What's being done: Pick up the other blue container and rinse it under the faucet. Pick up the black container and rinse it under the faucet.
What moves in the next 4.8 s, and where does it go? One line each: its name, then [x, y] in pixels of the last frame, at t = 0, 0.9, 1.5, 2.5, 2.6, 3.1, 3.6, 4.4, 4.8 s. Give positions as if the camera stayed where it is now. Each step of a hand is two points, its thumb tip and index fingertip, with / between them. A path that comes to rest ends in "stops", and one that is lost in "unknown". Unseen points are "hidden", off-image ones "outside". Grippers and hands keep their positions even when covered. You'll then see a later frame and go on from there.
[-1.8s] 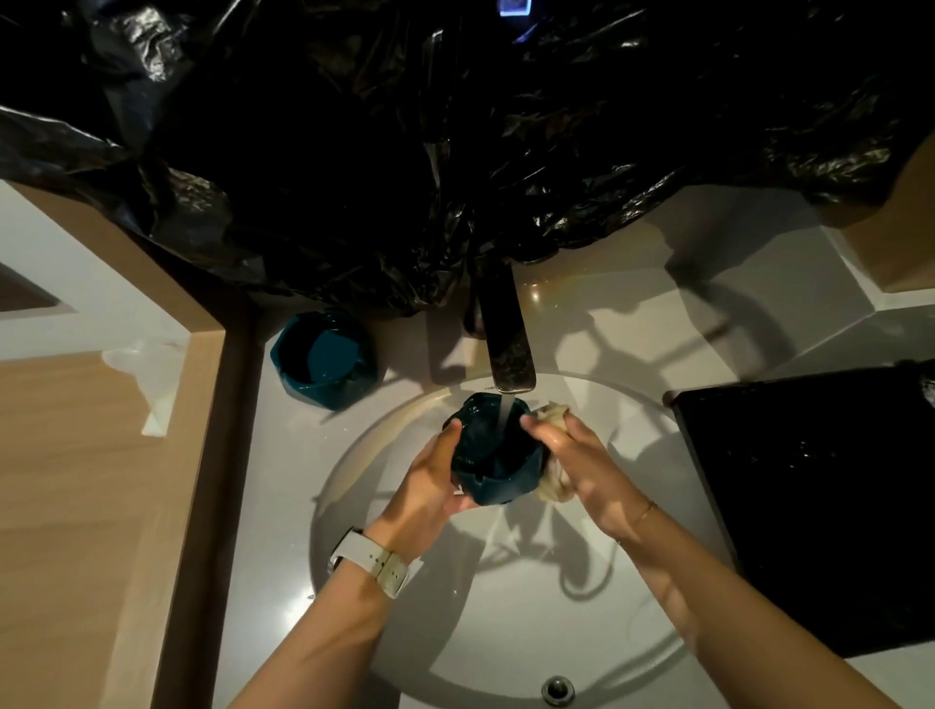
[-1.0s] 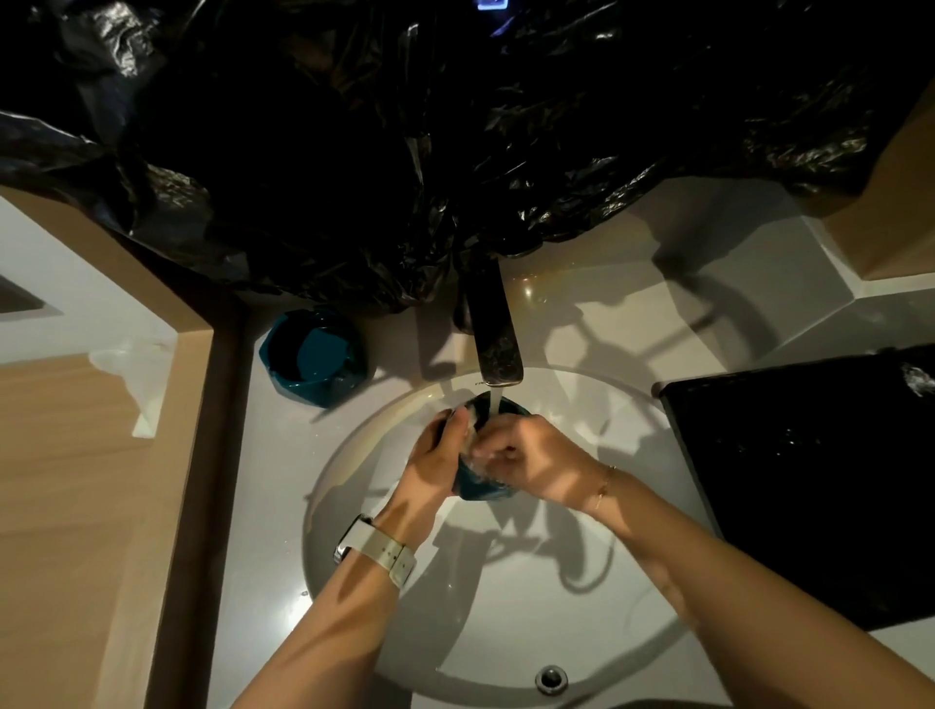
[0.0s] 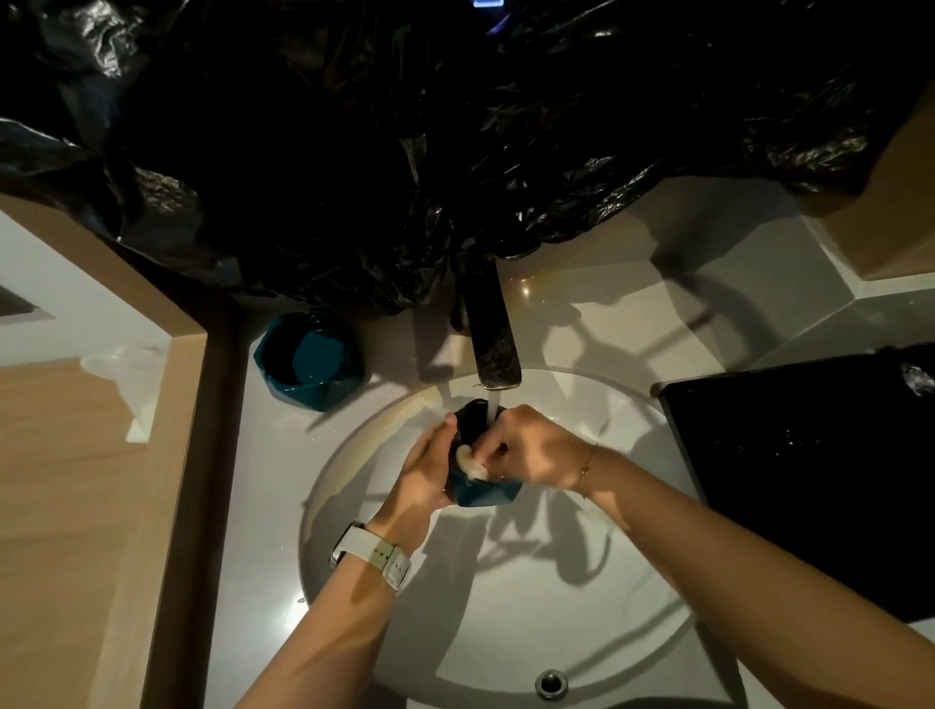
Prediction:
teal faceted container: [484, 458] [460, 431] [475, 485] [558, 304] stops
small round black container: [916, 379] [916, 379] [916, 379] [916, 379] [916, 379] [916, 379] [916, 379] [869, 377] [577, 403]
pale yellow patterned towel: [472, 460] [574, 472] [638, 461] [750, 416] [747, 418] [797, 428] outside outside [788, 438]
left hand: [450, 414]/[467, 418] [469, 455]/[450, 390] [479, 462]/[460, 421] [543, 295]/[535, 319] [537, 286]/[530, 319] [548, 305]/[511, 314] [904, 367]/[866, 389] [866, 370]/[841, 391] [573, 413]/[565, 411]
right hand: [488, 463]/[477, 472] [558, 453]/[549, 462] [664, 445]/[621, 462] [741, 355]/[726, 369] [711, 397]/[702, 386] [804, 377]/[789, 430] outside outside [849, 366]/[754, 400]

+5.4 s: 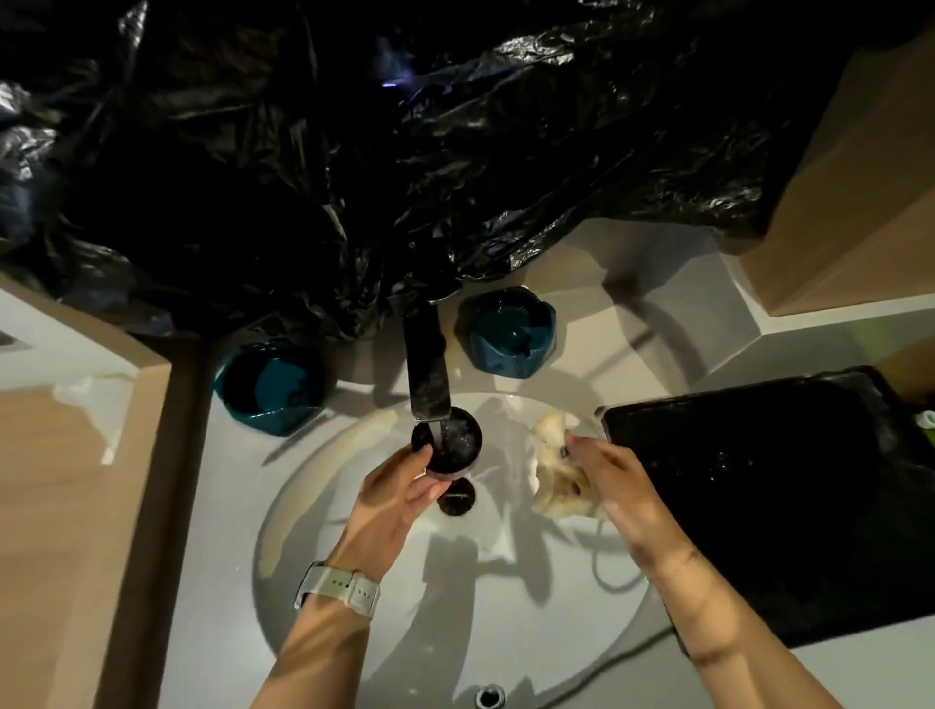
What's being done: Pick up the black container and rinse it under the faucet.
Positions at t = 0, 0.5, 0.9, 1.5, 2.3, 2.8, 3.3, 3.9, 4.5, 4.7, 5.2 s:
small round black container: [447, 441] [433, 454] [381, 459] [440, 466] [445, 463] [443, 468] [440, 477] [432, 486] [438, 481] [434, 482] [436, 468]
pale yellow patterned towel: [561, 471] [536, 484] [528, 501] [445, 435] [458, 433] [448, 446] [443, 459] [436, 481] [454, 470] [439, 464] [480, 464]
left hand: [429, 454]/[444, 443] [415, 470]/[424, 454] [387, 484]/[360, 430] [426, 451]/[449, 461] [437, 435]/[454, 450] [435, 437]/[455, 449] [424, 449]/[448, 458] [421, 452]/[447, 464] [428, 451]/[440, 458] [422, 449]/[440, 456] [411, 460]/[433, 453]
right hand: [566, 437]/[557, 474] [539, 452]/[535, 487] [527, 492]/[536, 499] [449, 452]/[446, 450] [457, 438]/[452, 436] [464, 447]/[449, 452] [452, 456]/[442, 460] [464, 476]/[472, 499] [466, 473]/[457, 484] [441, 454]/[428, 466] [485, 440]/[475, 445]

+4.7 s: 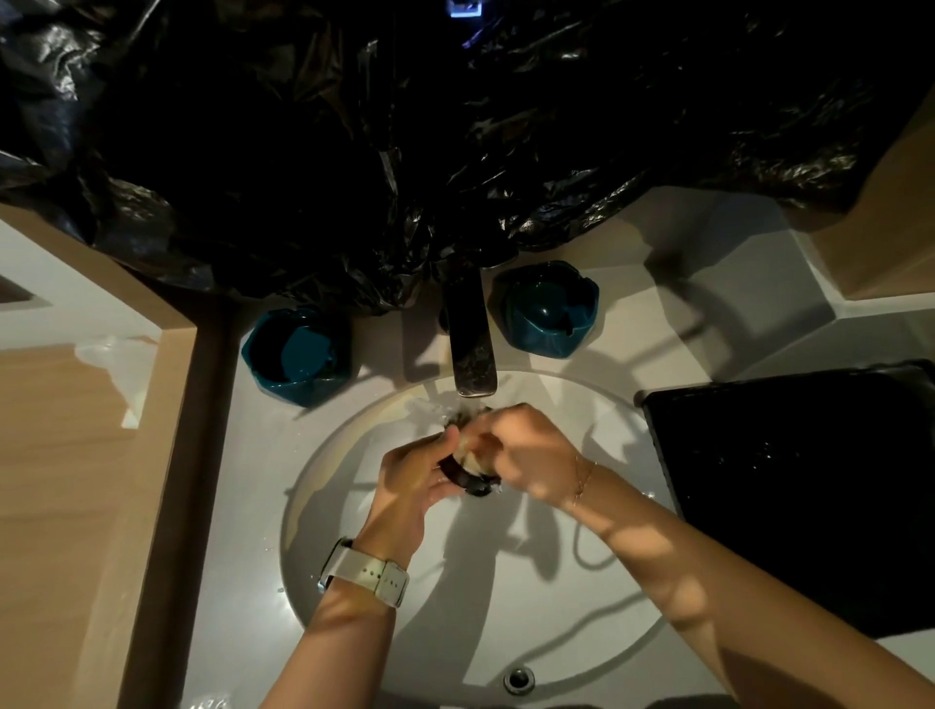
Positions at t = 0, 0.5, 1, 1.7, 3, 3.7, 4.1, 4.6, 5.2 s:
small round black container: [467, 460] [472, 447] [471, 439] [468, 451] [485, 462] [469, 440] [484, 432] [468, 451] [449, 439]
pale yellow patterned towel: [475, 443] [520, 444] [493, 435] [480, 438] [482, 411] [478, 477] [512, 397] [495, 451] [492, 430]
left hand: [457, 427]/[473, 435] [448, 437]/[468, 431] [453, 429]/[469, 429] [448, 436]/[474, 436] [470, 436]/[484, 440] [444, 433]/[459, 436] [459, 420]/[478, 411] [454, 438]/[483, 432] [436, 428]/[459, 416]
right hand: [477, 433]/[463, 444] [525, 419]/[514, 424] [496, 419]/[477, 422] [490, 404]/[465, 421] [481, 402]/[469, 419] [492, 412]/[454, 420] [515, 390]/[484, 398] [484, 453]/[478, 454] [488, 428]/[492, 445]

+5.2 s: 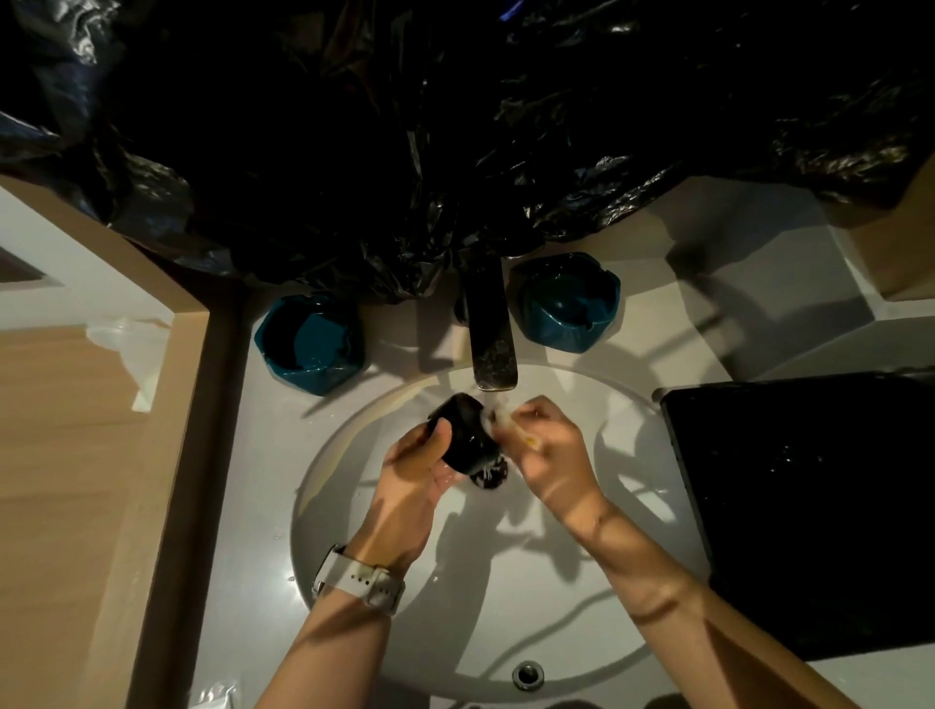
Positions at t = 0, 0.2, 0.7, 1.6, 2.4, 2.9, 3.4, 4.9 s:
small round black container: [463, 433] [466, 443] [477, 434] [469, 439] [468, 423] [474, 427] [497, 430] [490, 431]
pale yellow patterned towel: [507, 425] [488, 435] [513, 434] [499, 429] [498, 415] [495, 411] [525, 400] [525, 454]
left hand: [451, 421]/[474, 409] [457, 435]/[483, 425] [458, 435]/[482, 417] [449, 412]/[463, 424] [452, 395]/[485, 419] [449, 387]/[471, 423] [457, 427]/[490, 422] [466, 425]/[454, 406]
right hand: [502, 423]/[506, 441] [476, 430]/[483, 461] [506, 415]/[488, 412] [502, 423]/[482, 413] [498, 411]/[486, 393] [503, 397]/[482, 392] [523, 385]/[507, 375] [499, 405]/[504, 404]

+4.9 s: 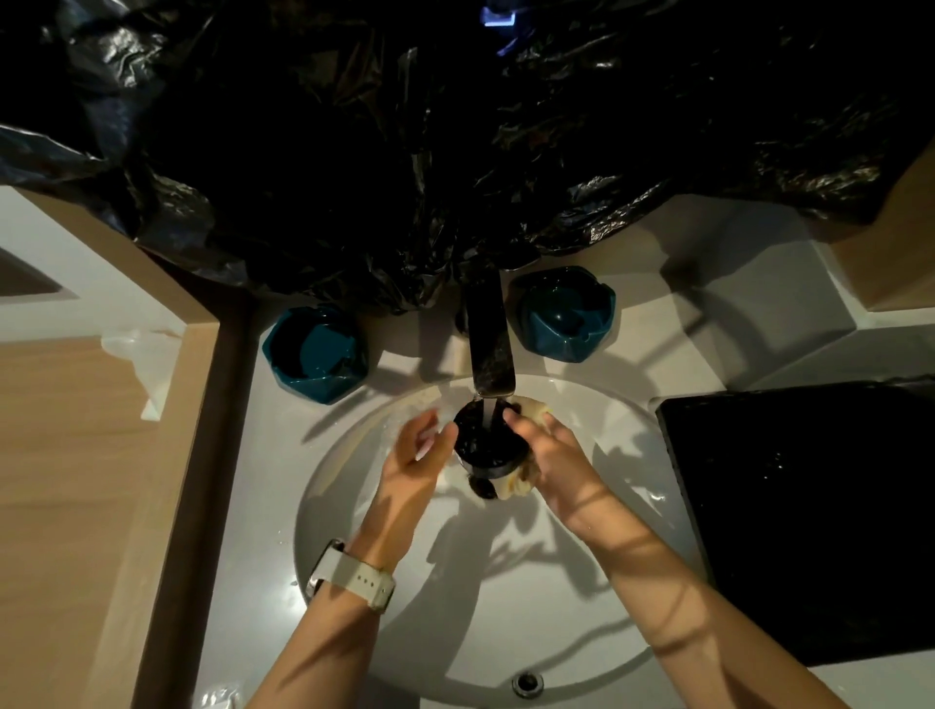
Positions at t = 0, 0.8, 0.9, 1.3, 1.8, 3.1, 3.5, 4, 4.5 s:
small round black container: [489, 437] [478, 465] [480, 457] [482, 451] [489, 455] [482, 425] [472, 416] [462, 449] [428, 441]
pale yellow patterned towel: [523, 460] [483, 428] [514, 435] [475, 476] [501, 465] [519, 440] [520, 474] [542, 328] [576, 428]
left hand: [466, 430]/[454, 413] [468, 431]/[482, 432] [467, 435]/[482, 436] [462, 433]/[477, 433] [473, 435]/[491, 431] [463, 428]/[465, 403] [449, 428]/[457, 413] [432, 444]/[455, 438] [437, 455]/[425, 414]
right hand: [498, 411]/[503, 411] [480, 446]/[469, 434] [483, 464]/[468, 460] [474, 454]/[465, 441] [493, 458]/[478, 449] [519, 395]/[506, 403] [520, 444]/[520, 448] [505, 232]/[514, 282] [557, 357]/[563, 398]

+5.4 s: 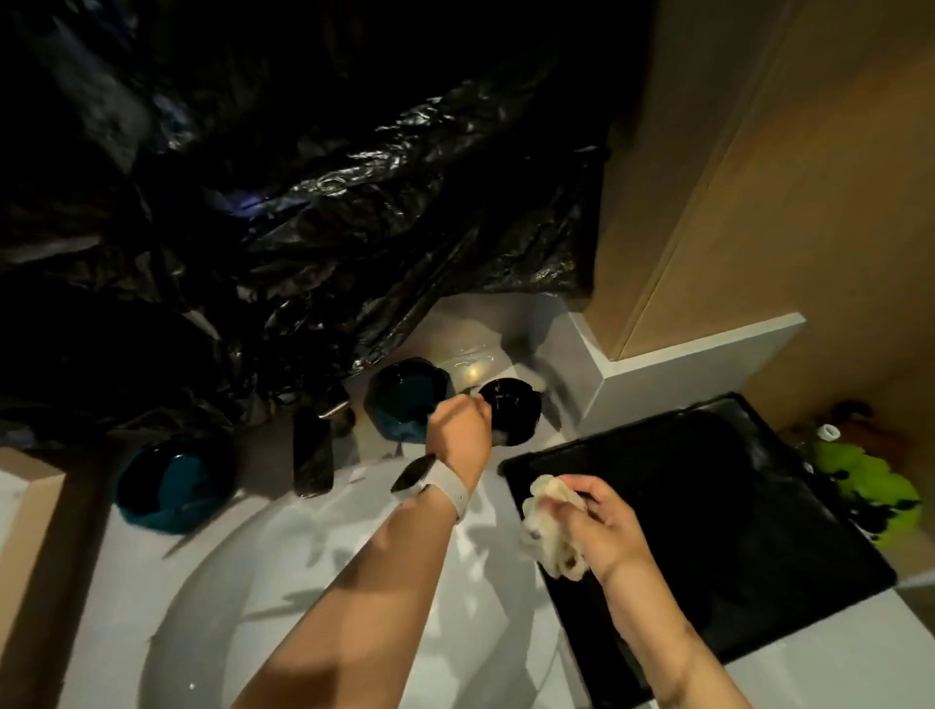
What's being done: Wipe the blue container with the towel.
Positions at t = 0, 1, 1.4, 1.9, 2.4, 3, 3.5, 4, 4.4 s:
small round black container: [507, 411] [509, 390] stops
pale yellow patterned towel: [554, 529] [406, 538] [334, 535] [343, 541] [344, 531] [348, 568] [313, 583] [341, 583] [348, 605]
left hand: [467, 404]/[470, 411] [408, 577]/[401, 562] [260, 568]/[276, 574] [249, 533]/[267, 550] [259, 554]/[264, 587] [299, 552]/[305, 519] [251, 620]/[271, 580] [346, 584]/[339, 599] [337, 603]/[320, 627]
right hand: [542, 496]/[547, 484] [420, 497]/[396, 509] [409, 481]/[390, 495] [392, 488]/[411, 513] [396, 451]/[378, 486] [385, 587]/[372, 529] [350, 573]/[363, 564] [361, 611]/[367, 611] [344, 634]/[353, 630]

